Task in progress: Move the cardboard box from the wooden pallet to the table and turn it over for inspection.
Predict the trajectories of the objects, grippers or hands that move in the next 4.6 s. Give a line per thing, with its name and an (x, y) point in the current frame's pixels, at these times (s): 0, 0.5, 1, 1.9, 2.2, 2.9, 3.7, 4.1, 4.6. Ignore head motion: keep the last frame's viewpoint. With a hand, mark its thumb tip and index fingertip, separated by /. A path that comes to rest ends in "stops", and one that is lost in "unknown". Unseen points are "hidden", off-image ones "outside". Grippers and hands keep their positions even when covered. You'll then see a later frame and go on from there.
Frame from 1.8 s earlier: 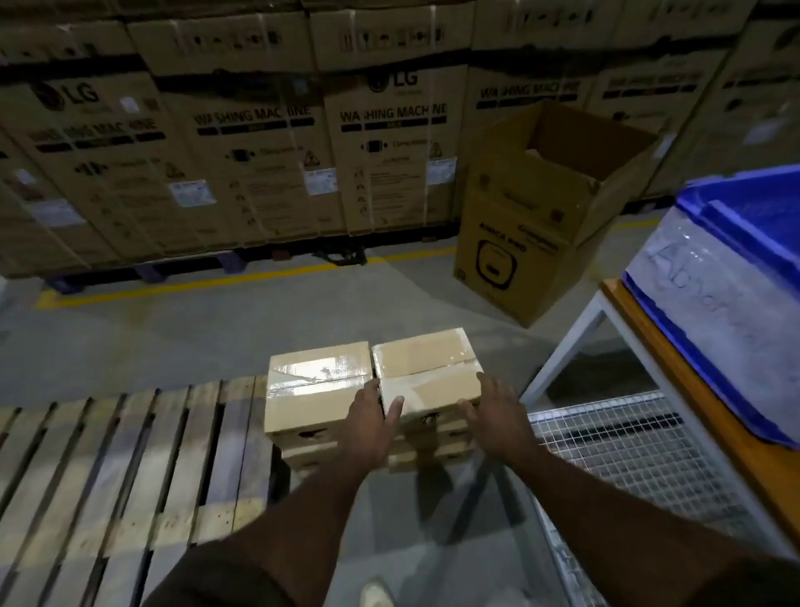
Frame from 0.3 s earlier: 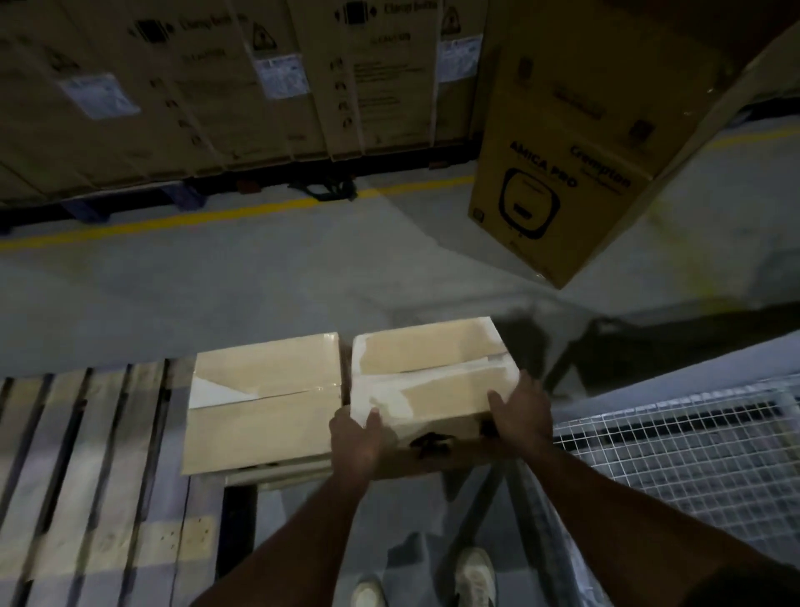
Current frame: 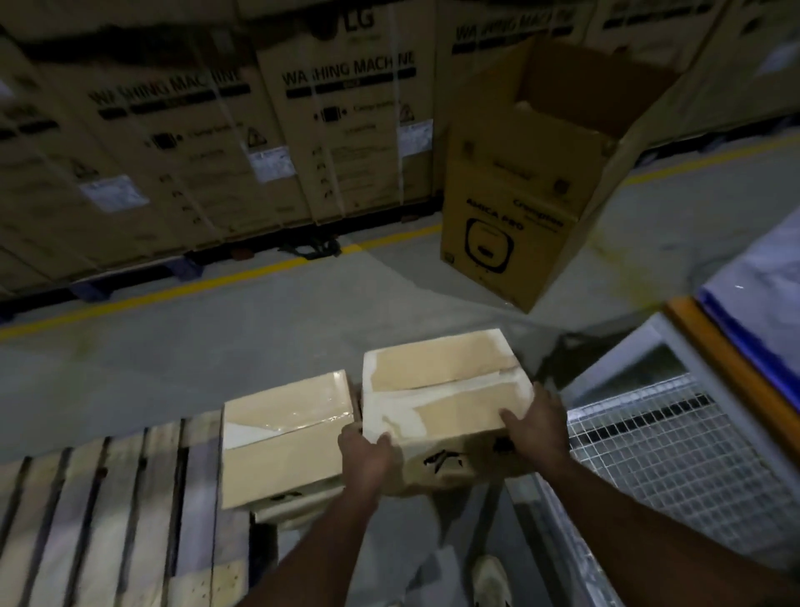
taped cardboard box with a torn hole: (446, 403) (497, 486) outside hidden hidden hidden hidden hidden hidden
left hand: (388, 436)/(376, 435) (381, 480)/(360, 468) outside unknown
right hand: (500, 411)/(530, 389) (600, 550)/(669, 498) unknown

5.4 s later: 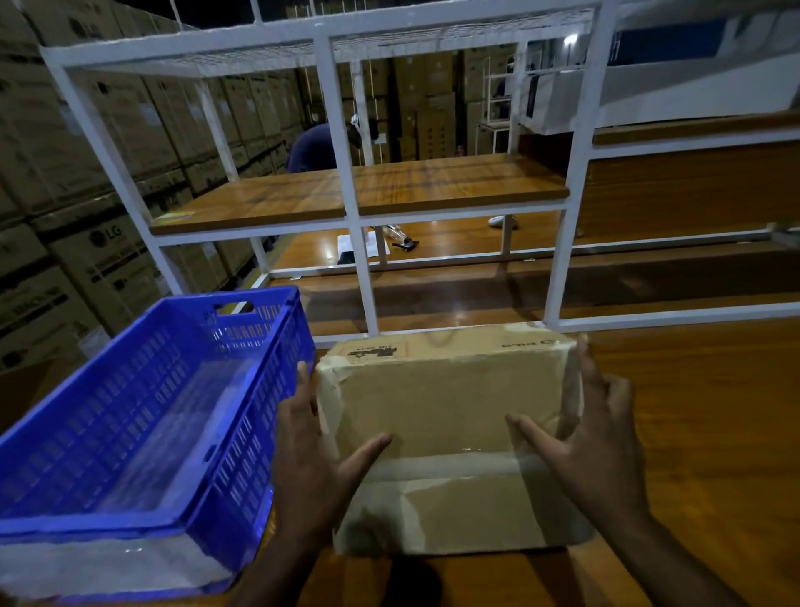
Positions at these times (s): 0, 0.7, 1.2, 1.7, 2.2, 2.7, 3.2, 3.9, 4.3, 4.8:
taped cardboard box with a torn hole: (452, 441) (446, 425) (448, 416) (449, 423) (446, 430) (449, 431) (455, 436) (459, 428) (461, 425) (455, 434)
left hand: (389, 437)/(297, 359) (428, 445)/(388, 392) (443, 442)/(407, 395) (437, 396)/(419, 379) (374, 386)/(332, 351) (393, 446)/(318, 360) (413, 486)/(373, 437) (438, 442)/(409, 398) (433, 428)/(415, 398) (398, 417)/(345, 379)
right hand: (510, 423)/(586, 336) (491, 426)/(519, 395) (454, 427)/(469, 396) (454, 380)/(462, 389) (496, 367)/(529, 333) (516, 426)/(576, 332) (504, 493)/(524, 433) (462, 444)/(478, 390) (461, 435)/(474, 391) (499, 404)/(533, 364)

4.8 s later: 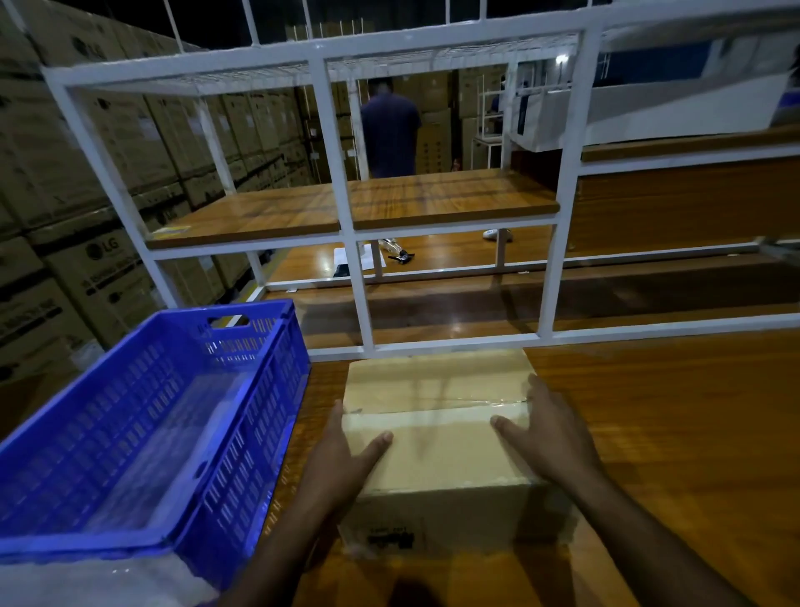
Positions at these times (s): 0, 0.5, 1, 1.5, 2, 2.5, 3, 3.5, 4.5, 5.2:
taped cardboard box with a torn hole: (448, 448) (443, 424) (440, 423) (440, 426) (445, 429) (507, 407) (481, 404) (474, 400) (474, 388) (463, 453)
left hand: (391, 431)/(339, 393) (388, 477)/(313, 406) (405, 449)/(375, 390) (403, 445)/(375, 393) (358, 421)/(338, 388) (428, 469)/(382, 455) (420, 425)/(359, 365) (433, 375)/(415, 345) (362, 341)/(396, 345) (369, 412)/(379, 418)
right hand: (491, 418)/(525, 378) (507, 461)/(574, 379) (485, 458)/(503, 377) (491, 456)/(524, 372) (528, 441)/(555, 406) (474, 344)/(468, 286) (425, 404)/(421, 353) (487, 378)/(505, 345) (577, 335)/(554, 335) (525, 447)/(543, 402)

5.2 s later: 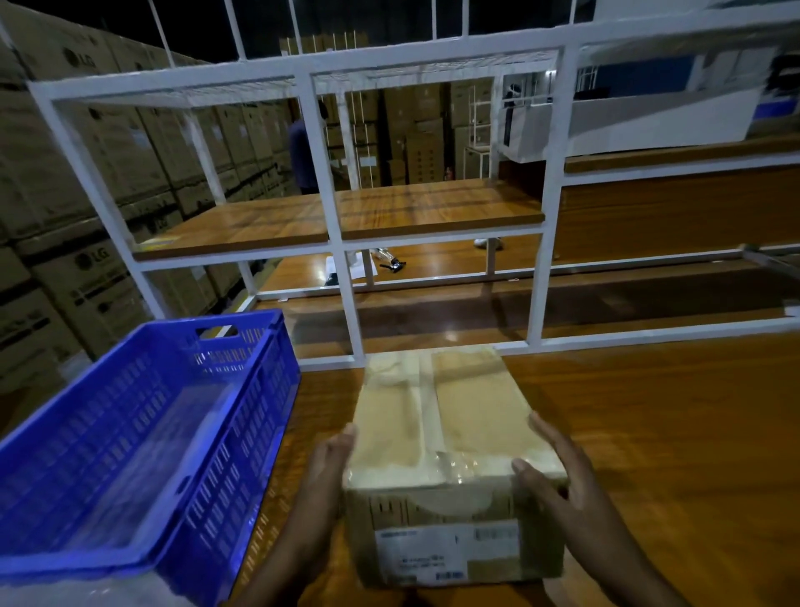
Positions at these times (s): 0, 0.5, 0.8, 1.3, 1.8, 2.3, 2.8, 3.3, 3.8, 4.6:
taped cardboard box with a torn hole: (448, 463) (441, 471) (442, 410) (426, 412) (419, 411) (419, 415) (440, 402) (469, 383) (431, 392) (404, 433)
left hand: (353, 424)/(365, 429) (397, 446)/(381, 439) (402, 428)/(365, 394) (399, 443)/(327, 362) (384, 400)/(364, 356) (336, 435)/(344, 419) (358, 470)/(352, 464) (337, 445)/(364, 446) (322, 342)/(313, 313) (375, 431)/(314, 389)
right hand: (508, 456)/(527, 411) (487, 450)/(507, 429) (493, 440)/(523, 396) (483, 435)/(539, 343) (461, 400)/(467, 349) (434, 384)/(455, 347) (416, 380)/(441, 364) (529, 312)/(529, 303) (545, 354)/(517, 366) (468, 361)/(448, 360)

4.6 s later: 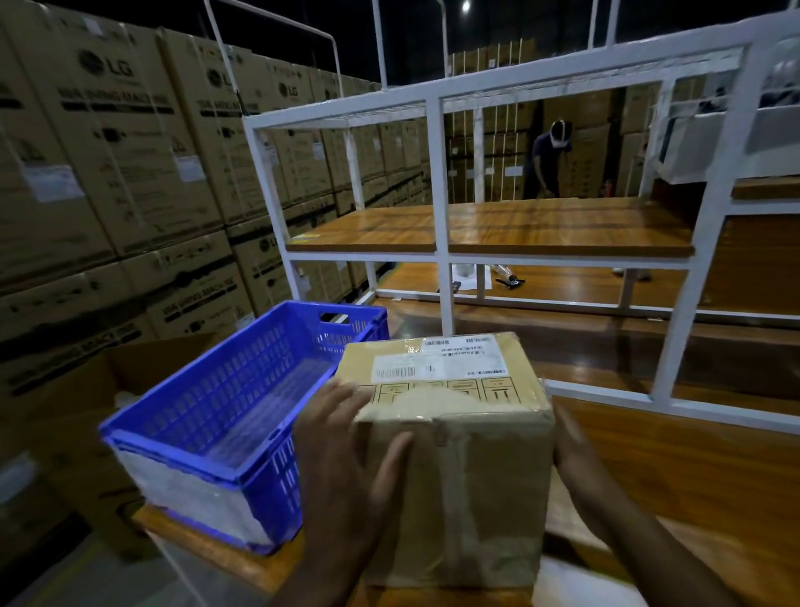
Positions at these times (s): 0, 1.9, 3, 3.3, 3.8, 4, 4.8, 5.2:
taped cardboard box with a torn hole: (448, 451) (326, 252) (297, 330) (309, 363) (315, 357) (315, 359) (337, 348) (333, 346)
left hand: (413, 439)/(367, 386) (158, 280)/(178, 251) (280, 317)/(239, 285) (293, 347)/(261, 317) (247, 326)/(212, 310) (239, 328)/(216, 311) (271, 328)/(248, 307) (272, 318)/(256, 277)
right hand: (538, 399)/(519, 392) (342, 237)/(310, 246) (334, 238)/(310, 260) (330, 270)/(316, 289) (329, 282)/(329, 289) (285, 310)/(314, 299) (318, 336)/(345, 290) (313, 305)/(326, 265)

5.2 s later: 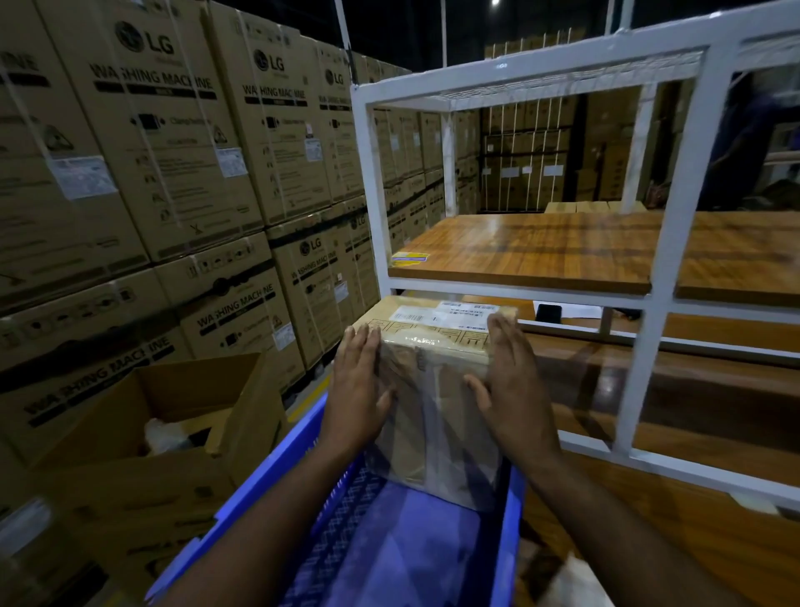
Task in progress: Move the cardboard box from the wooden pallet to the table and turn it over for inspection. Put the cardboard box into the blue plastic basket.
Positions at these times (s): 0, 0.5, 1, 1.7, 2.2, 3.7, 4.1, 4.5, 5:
left hand: (392, 385)/(371, 324) (391, 391)/(367, 334) (251, 501)/(222, 466) outside outside outside outside unknown
right hand: (467, 375)/(494, 316) (463, 383)/(470, 330) (268, 528)/(284, 453) outside outside outside outside outside unknown

